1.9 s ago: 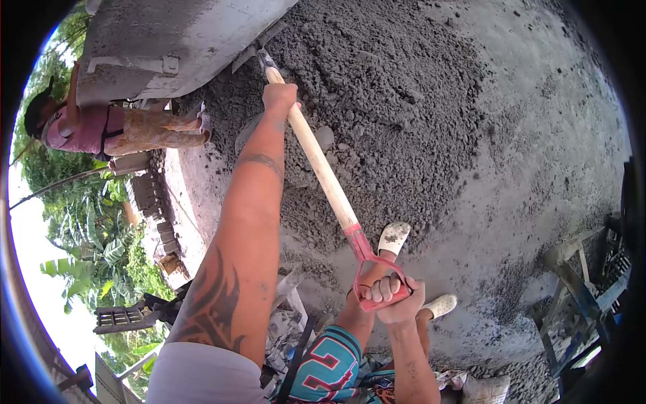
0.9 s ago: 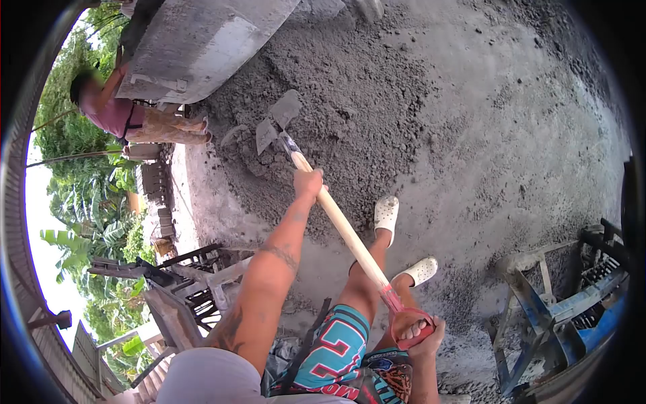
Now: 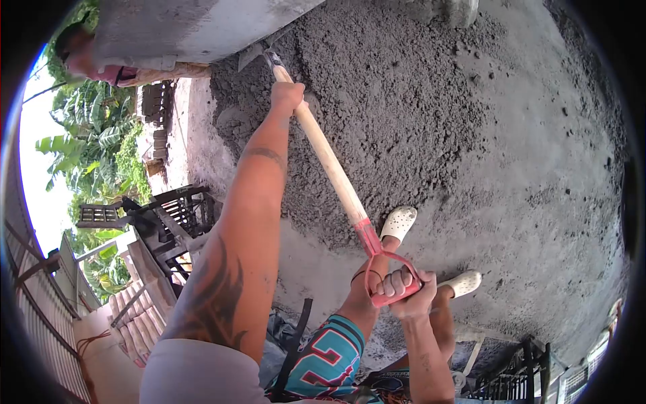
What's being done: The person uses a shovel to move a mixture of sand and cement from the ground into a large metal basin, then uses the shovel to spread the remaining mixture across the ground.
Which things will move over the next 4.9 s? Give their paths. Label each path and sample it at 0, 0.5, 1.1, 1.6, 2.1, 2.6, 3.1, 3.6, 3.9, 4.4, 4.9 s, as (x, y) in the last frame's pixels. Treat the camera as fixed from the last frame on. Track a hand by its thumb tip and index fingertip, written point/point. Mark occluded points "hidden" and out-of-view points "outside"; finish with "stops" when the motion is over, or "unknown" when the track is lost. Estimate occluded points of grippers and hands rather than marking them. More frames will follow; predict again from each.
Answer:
wooden shovel with red D-grip: (325, 157) (442, 199) (523, 258) (383, 89) (453, 95) (567, 142) (589, 226) hidden outside (145, 396) (156, 381)
left hand: (304, 88)/(299, 91) (383, 115)/(374, 117) (563, 249)/(554, 247) (344, 53)/(338, 61) (390, 60)/(376, 70) (555, 110)/(543, 110) (591, 203)/(583, 207) (276, 328)/(282, 321) (379, 396)/(386, 393) (348, 374)/(349, 370) (287, 369)/(287, 368)
right hand: (425, 270)/(414, 283) (539, 308)/(530, 321) (583, 333)/(573, 333) (507, 165)/(500, 172) (569, 169)/(571, 180) unknown

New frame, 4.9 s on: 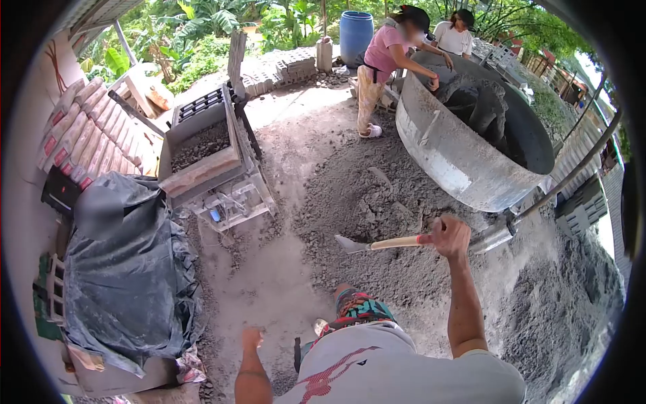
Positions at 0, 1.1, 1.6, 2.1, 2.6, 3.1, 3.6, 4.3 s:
wooden shovel with red D-grip: (392, 242) (341, 91) (353, 50) (347, 33) (346, 57) (323, 80) (314, 100) (358, 116)
left hand: (262, 335)/(261, 334) (300, 120)/(302, 124) (326, 96)/(324, 99) (357, 97)/(345, 107) (350, 99)/(345, 98) (337, 98)/(335, 96) (311, 94)/(311, 95) (378, 134)/(382, 134)
right hand: (438, 221)/(444, 229) (374, 65)/(382, 73) outside (358, 30)/(356, 31) (342, 12)/(338, 14) (269, 62)/(274, 63) (255, 83)/(261, 80) (314, 103)/(316, 96)

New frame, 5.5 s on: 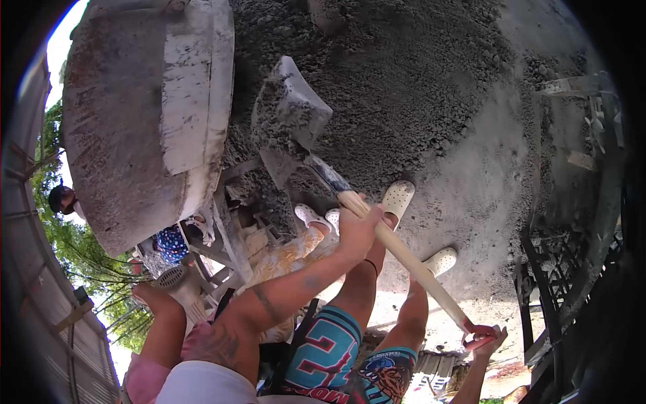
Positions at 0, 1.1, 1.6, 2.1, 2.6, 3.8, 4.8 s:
wooden shovel with red D-grip: (376, 226) (383, 248) (372, 180) (332, 190) (357, 254) hidden hidden
left hand: (376, 201)/(360, 192) (355, 180)/(337, 177) (356, 151)/(341, 145) (290, 112)/(277, 116) (321, 162)/(299, 157) unknown
right hand: (505, 323)/(489, 333) (470, 342)/(460, 352) (498, 282)/(486, 289) (431, 285)/(421, 293) (468, 370)/(455, 375) unknown

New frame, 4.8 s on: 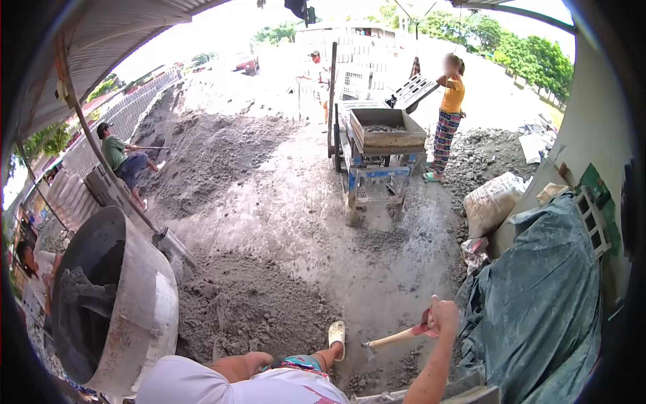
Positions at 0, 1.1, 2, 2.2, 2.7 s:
wooden shovel with red D-grip: (396, 337) (377, 186) (285, 131) (271, 130) (257, 129)
left hand: (269, 369)/(265, 369) (297, 227)/(294, 228) (278, 156)/(274, 157) (282, 131)/(277, 129) (266, 123)/(264, 126)
right hand: (437, 299)/(432, 315) (376, 180)/(387, 188) (290, 131)/(297, 134) (278, 129)/(282, 131) (256, 122)/(257, 122)

